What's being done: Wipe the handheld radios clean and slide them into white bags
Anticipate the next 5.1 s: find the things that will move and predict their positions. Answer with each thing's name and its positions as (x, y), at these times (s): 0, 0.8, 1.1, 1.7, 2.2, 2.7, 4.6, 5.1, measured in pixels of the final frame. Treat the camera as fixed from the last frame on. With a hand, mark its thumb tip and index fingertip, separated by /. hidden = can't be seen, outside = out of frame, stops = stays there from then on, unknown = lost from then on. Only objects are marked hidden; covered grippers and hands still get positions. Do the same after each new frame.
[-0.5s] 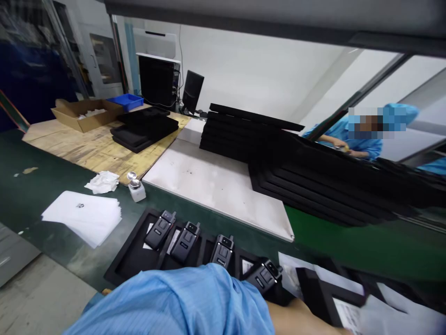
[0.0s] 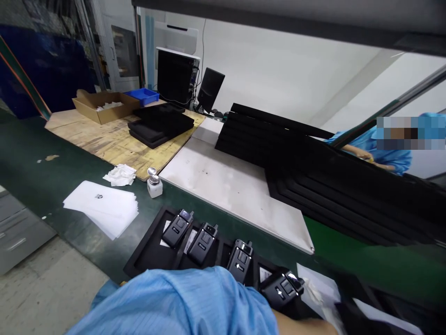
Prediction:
small white wiping cloth: hidden hidden hidden hidden hidden hidden (347, 317) (340, 306)

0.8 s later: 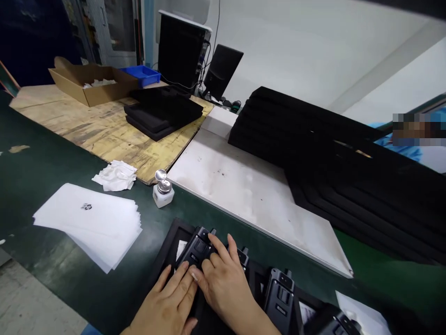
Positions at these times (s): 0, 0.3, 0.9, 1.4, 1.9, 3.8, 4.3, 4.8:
small white wiping cloth: hidden hidden hidden hidden hidden outside outside (377, 322)
right hand: (194, 263)/(203, 273) (193, 259)/(200, 269) (193, 261)/(200, 268) (192, 263)/(199, 266) (193, 260)/(198, 268) outside outside (346, 318)/(328, 298)

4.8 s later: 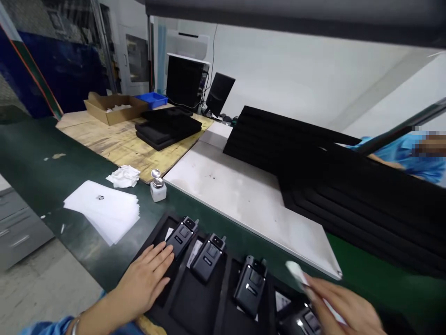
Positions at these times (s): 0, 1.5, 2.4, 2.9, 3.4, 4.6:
small white wiping cloth: (298, 274) (228, 225) (229, 245) (268, 262) (288, 279) outside
left hand: (165, 273)/(176, 256) (169, 283)/(184, 264) (193, 311)/(213, 284) outside/(264, 330) outside/(274, 329) outside
right hand: (288, 281)/(279, 269) (239, 227)/(224, 231) (232, 245)/(221, 254) (276, 257)/(262, 264) (285, 273)/(275, 285) outside

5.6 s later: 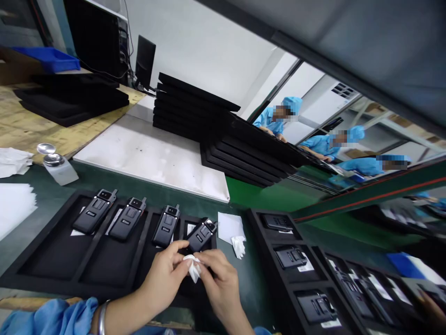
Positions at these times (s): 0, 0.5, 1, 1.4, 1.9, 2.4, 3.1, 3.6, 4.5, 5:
small white wiping cloth: (193, 267) (223, 222) (216, 228) (208, 220) (200, 235) (185, 237) (131, 227) (85, 220) (252, 232) (213, 219)
left hand: (192, 258)/(190, 247) (196, 283)/(204, 261) (200, 282)/(200, 259) (198, 281)/(200, 260) (197, 284)/(198, 263) (182, 286)/(184, 259) (134, 274)/(134, 248) (112, 273)/(110, 245) unknown
right hand: (198, 264)/(193, 259) (227, 226)/(219, 221) (228, 232)/(213, 228) (218, 222)/(205, 221) (210, 241)/(198, 234) (192, 244)/(180, 238) (141, 232)/(128, 229) (93, 221)/(82, 221) (256, 233)/(253, 232) (238, 238)/(238, 230)

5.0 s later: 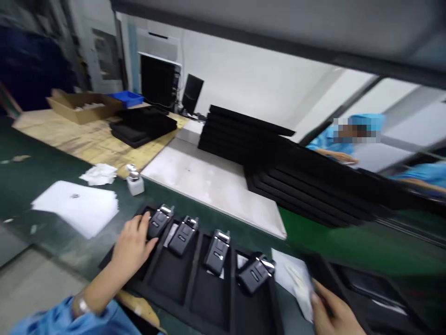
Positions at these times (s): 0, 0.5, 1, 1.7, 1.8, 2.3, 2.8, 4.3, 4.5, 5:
small white wiping cloth: (279, 257) (227, 227) (175, 196) (158, 279) (158, 282) (166, 237) (159, 199) (227, 297) (226, 295) (203, 268)
black handheld radio: (159, 223) (154, 221) (151, 227) (141, 250) (141, 252) (153, 244) (153, 225) (154, 215) stops
black handheld radio: (183, 236) (183, 236) (183, 236) (183, 236) (183, 236) (183, 236) (183, 236) (179, 262) (186, 267) (187, 278)
left hand: (153, 237)/(150, 217) (140, 219)/(151, 227) (133, 223)/(148, 232) (125, 233)/(142, 248) (125, 233)/(142, 248) (138, 234)/(153, 244) (138, 226)/(148, 235) (180, 273)/(184, 237) (180, 281)/(190, 240) (172, 290)/(188, 281)

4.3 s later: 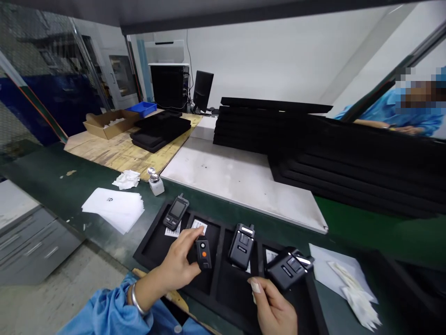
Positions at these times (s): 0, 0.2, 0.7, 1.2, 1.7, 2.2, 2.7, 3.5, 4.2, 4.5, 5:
small white wiping cloth: (255, 290) (252, 287) (224, 258) (205, 201) (276, 237) (294, 309) hidden hidden hidden hidden hidden
black handheld radio: (202, 253) (209, 257) (210, 267) (205, 225) (204, 220) stops
black handheld radio: (242, 246) (242, 246) (242, 246) (242, 246) (242, 246) (251, 242) (260, 293) (254, 297) (250, 252) (238, 229) (234, 231)
left hand: (203, 263)/(205, 230) (204, 270)/(209, 232) (195, 275)/(211, 270) (193, 238)/(196, 238) (227, 259)/(224, 237) (245, 258)/(242, 219) (242, 296)/(245, 244) (234, 300)/(239, 248) (219, 274)/(220, 235) (207, 278)/(218, 257) (206, 280)/(219, 264)
right hand: (254, 284)/(249, 285) (247, 284)/(246, 273) (221, 249)/(219, 254) (202, 201)/(210, 205) (271, 229)/(267, 233) (296, 299)/(286, 296) (264, 326)/(273, 272) (247, 318)/(254, 273) (239, 250)/(251, 243) (231, 223)/(247, 230) (240, 224)/(260, 233)

